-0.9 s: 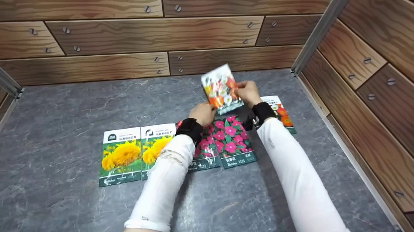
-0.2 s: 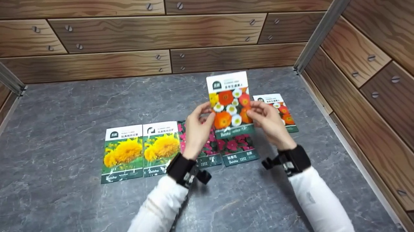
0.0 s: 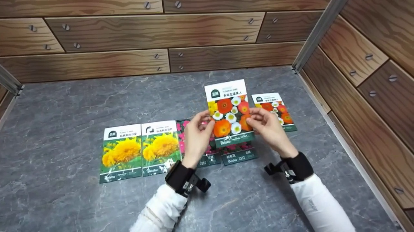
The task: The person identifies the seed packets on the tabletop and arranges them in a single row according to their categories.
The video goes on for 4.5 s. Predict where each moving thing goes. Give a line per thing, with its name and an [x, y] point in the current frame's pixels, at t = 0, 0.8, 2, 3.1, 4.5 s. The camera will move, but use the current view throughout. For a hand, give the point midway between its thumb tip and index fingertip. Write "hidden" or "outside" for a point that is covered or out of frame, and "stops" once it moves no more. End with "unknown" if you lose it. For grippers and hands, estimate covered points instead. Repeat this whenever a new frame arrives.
orange and white poppy seed packet: [230, 113] [242, 123] [266, 129] [267, 132] [260, 128]
orange and white poppy seed packet: [274, 112] [274, 112] [274, 112] [276, 106] [296, 111]
left hand: [218, 119] [237, 134] [270, 152] [256, 123] [287, 128]
right hand: [251, 120] [259, 125] [284, 129] [289, 109] [313, 114]

